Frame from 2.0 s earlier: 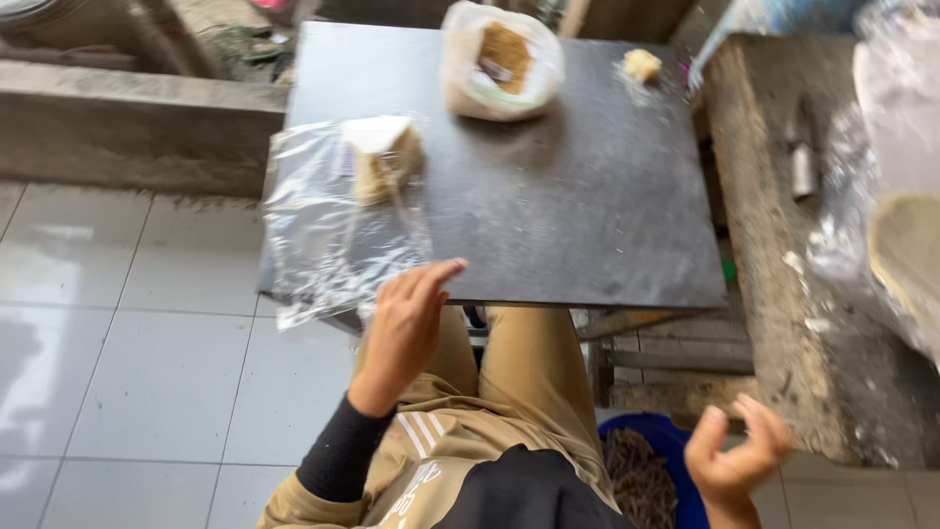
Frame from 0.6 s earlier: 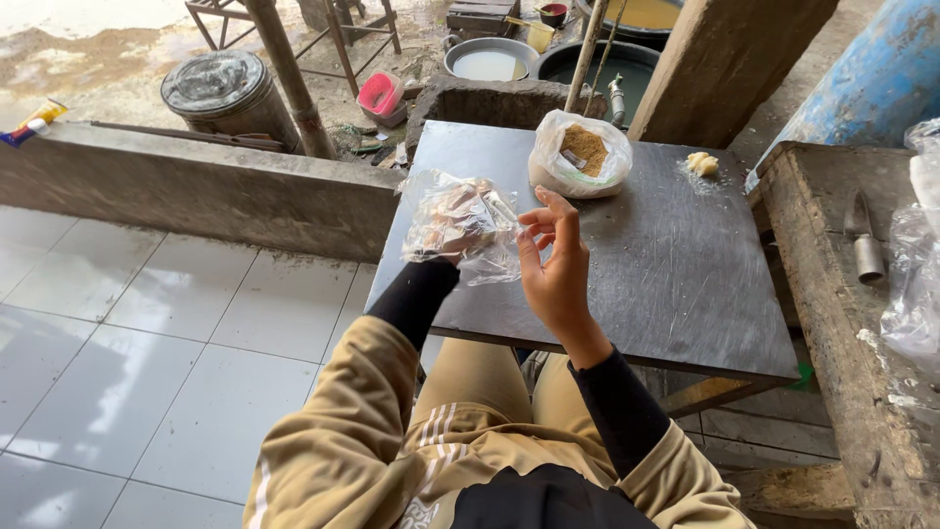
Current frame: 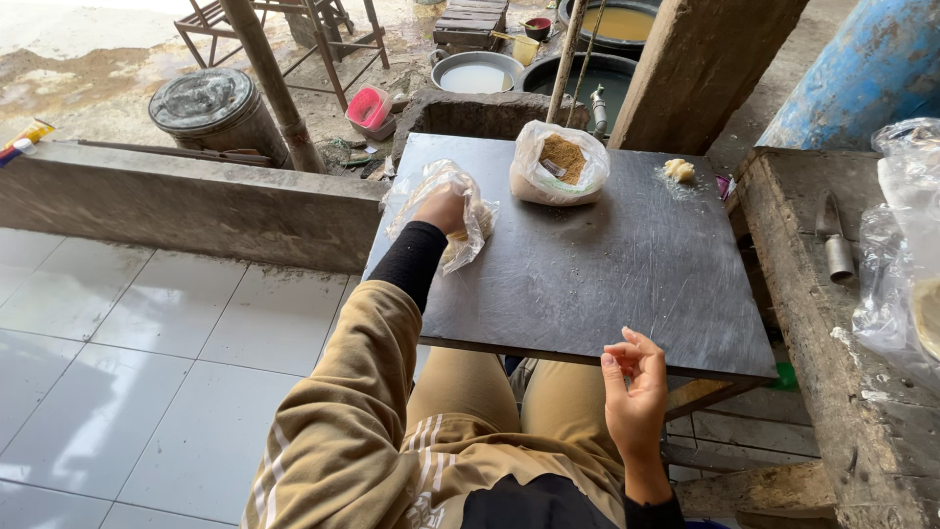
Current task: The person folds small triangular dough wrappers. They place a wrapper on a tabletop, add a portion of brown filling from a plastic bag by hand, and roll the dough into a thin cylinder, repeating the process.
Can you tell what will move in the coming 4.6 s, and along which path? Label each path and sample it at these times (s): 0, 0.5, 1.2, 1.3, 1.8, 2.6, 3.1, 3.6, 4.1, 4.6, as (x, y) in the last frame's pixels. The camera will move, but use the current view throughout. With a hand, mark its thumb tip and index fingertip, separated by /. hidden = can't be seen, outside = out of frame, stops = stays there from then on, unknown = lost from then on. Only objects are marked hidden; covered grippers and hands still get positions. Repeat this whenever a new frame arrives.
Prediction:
clear plastic wrapper bag: (448, 213) (434, 224) (435, 247) (433, 260) (404, 277) stops
small stack of triangular wrappers: hidden hidden hidden (447, 284) (391, 168) (430, 286) (424, 286) (426, 290) (404, 292) (404, 292)
left hand: (471, 212)/(464, 196) (460, 219)/(453, 208) (420, 248)/(424, 240) (413, 294)/(424, 288) (398, 194)/(393, 178) (420, 293)/(428, 271) (436, 296)/(420, 270) (422, 284)/(418, 266) (525, 249)/(526, 232) (538, 326)/(535, 295)
right hand: (606, 356)/(623, 333) (593, 365)/(606, 340) (593, 360)/(607, 339) (594, 358)/(607, 337) (598, 363)/(612, 340) (598, 360)/(613, 338) (605, 359)/(620, 338) (609, 358)/(625, 337) (621, 361)/(636, 339) (687, 248)/(686, 220)

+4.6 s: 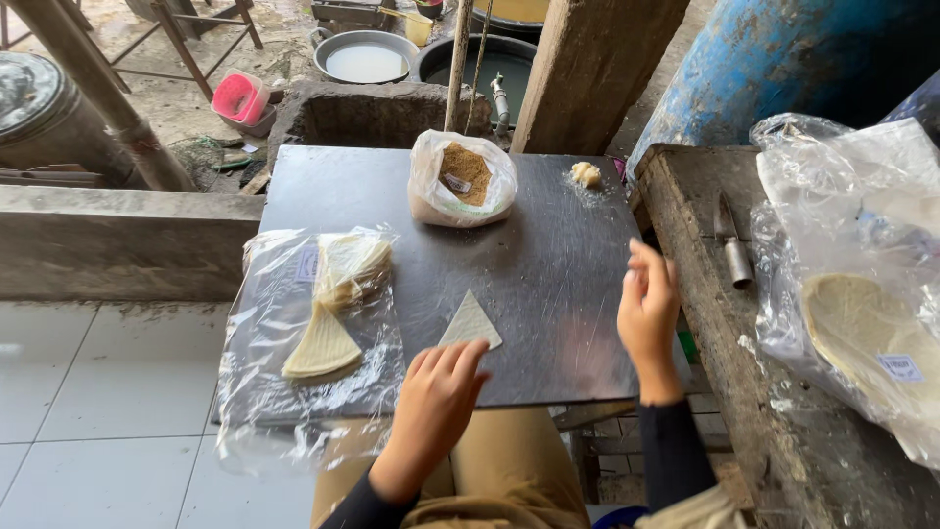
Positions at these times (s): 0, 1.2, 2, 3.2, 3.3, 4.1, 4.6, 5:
small white and purple scoop: (455, 184) (455, 184) (455, 184) hidden hidden (493, 232) (491, 252) (490, 270)
left hand: (488, 376)/(483, 343) (454, 359)/(462, 330) (455, 359)/(464, 330) (453, 359)/(462, 334) (453, 359)/(462, 333) (441, 358)/(434, 325) (450, 338)/(430, 306) (454, 334)/(442, 304)
right hand: (634, 272)/(632, 244) (516, 307)/(484, 299) (495, 311)/(472, 294) (487, 170)/(467, 156) (483, 178)/(462, 165) (510, 232)/(509, 194) (463, 333)/(439, 310) (502, 265)/(486, 242)

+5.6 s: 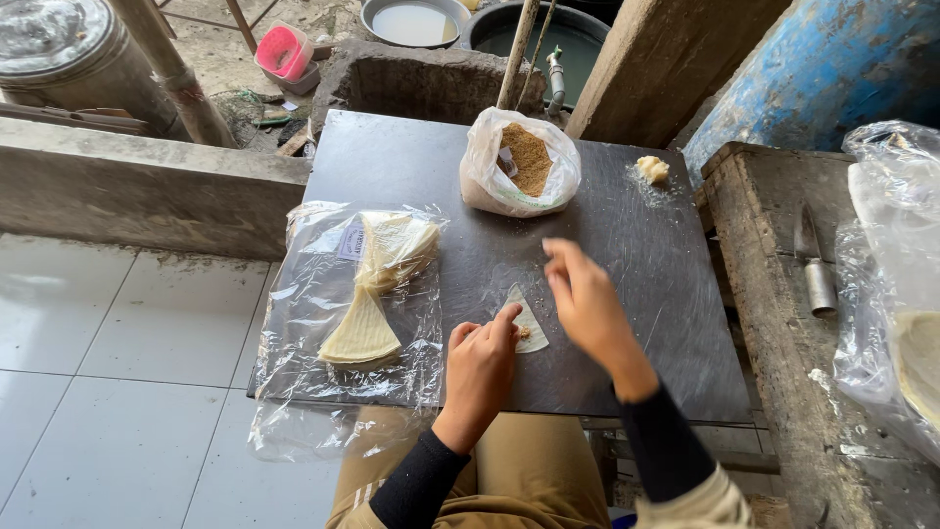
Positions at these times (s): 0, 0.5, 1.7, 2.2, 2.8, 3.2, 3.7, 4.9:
left hand: (513, 331)/(516, 306) (512, 341)/(518, 318) (516, 346)/(518, 314) (506, 342)/(512, 317) (505, 330)/(491, 293) (508, 331)/(515, 307) (509, 328)/(517, 303) (510, 314)/(490, 272)
right hand: (553, 273)/(550, 243) (550, 346)/(561, 310) (527, 347)/(540, 312) (521, 364)/(531, 307) (515, 331)/(520, 287) (530, 338)/(535, 299) (530, 333)/(532, 295) (522, 315)/(546, 271)

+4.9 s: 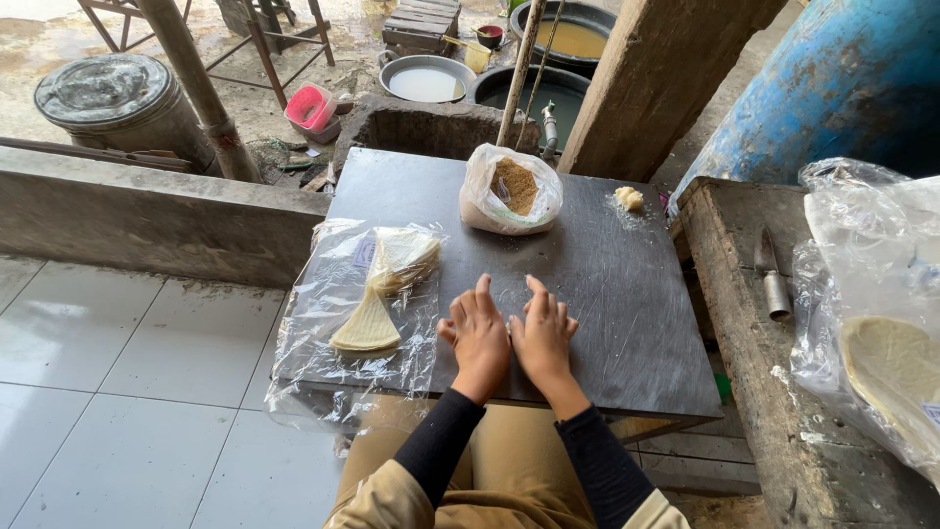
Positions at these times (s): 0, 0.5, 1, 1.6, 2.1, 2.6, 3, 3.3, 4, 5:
triangular dough wrapper: hidden (499, 324) (574, 271) (585, 274) stops
triangular dough wrapper: hidden hidden hidden hidden (402, 289) (512, 328) (507, 327) (502, 333) stops
left hand: (499, 316)/(482, 278) (457, 299)/(425, 257) (389, 351)/(378, 315) (382, 338)/(369, 310) (384, 286)/(367, 262) (517, 356)/(514, 323) (512, 351)/(526, 330) (510, 357)/(524, 337) (502, 369)/(508, 350) (499, 365)/(504, 350)
right hand: (510, 319)/(531, 279) (504, 321)/(512, 286) (581, 273)/(585, 251) (590, 279)/(600, 253) (550, 285)/(543, 256) (550, 302)/(528, 280) (543, 308)/(520, 287) (534, 315)/(505, 304) (520, 320)/(500, 316) (519, 312)/(499, 303)

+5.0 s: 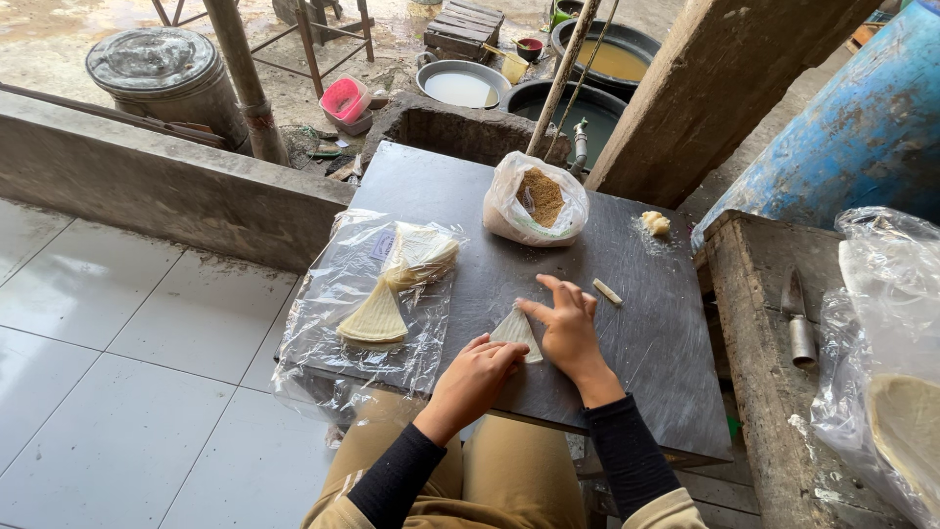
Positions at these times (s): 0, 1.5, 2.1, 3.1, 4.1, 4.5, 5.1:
small white and purple scoop: (526, 197) (551, 188) (545, 205) hidden (555, 203) (538, 299) (533, 295)
left hand: (514, 365)/(521, 351) (508, 364)/(525, 349) (507, 362)/(523, 348) (509, 362)/(525, 346) (496, 350)/(484, 315) (493, 340)/(488, 305) (494, 337)/(491, 306)
right hand: (539, 314)/(520, 303) (562, 184)/(555, 154) (560, 191)/(543, 163) (553, 176)/(539, 159) (566, 201)/(571, 170) (551, 294)/(548, 260) (521, 345)/(509, 323)

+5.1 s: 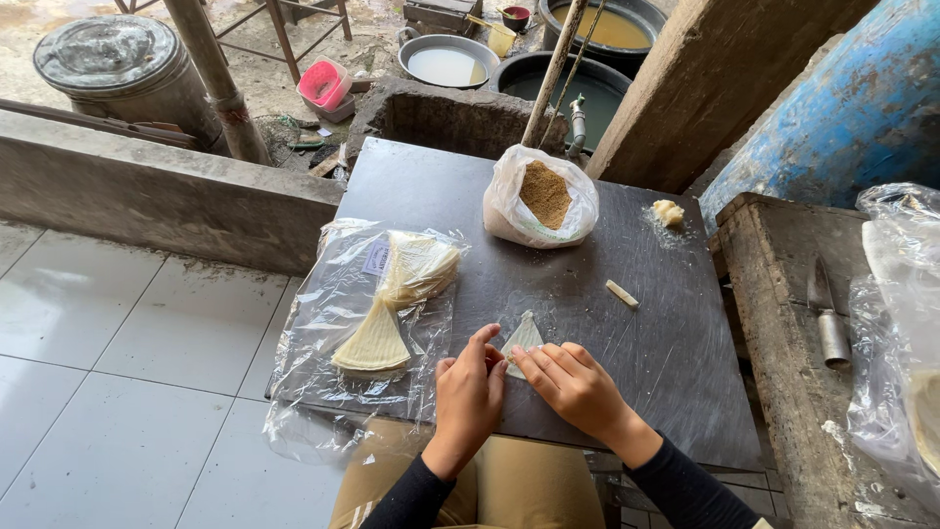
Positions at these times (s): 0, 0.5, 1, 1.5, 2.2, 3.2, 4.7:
small white and purple scoop: (541, 314) (536, 313) (546, 206) stops
left hand: (501, 363)/(496, 329) (502, 358)/(492, 318) (515, 360)/(511, 318) (519, 358)/(519, 324) (521, 359)/(522, 323) (519, 350)/(500, 309) (517, 348)/(518, 326)
right hand: (531, 371)/(517, 350) (552, 311)/(555, 287) (564, 265)/(567, 241) (557, 376)/(560, 345) (535, 360)/(535, 333) (526, 355)/(536, 303) (537, 349)/(542, 313)

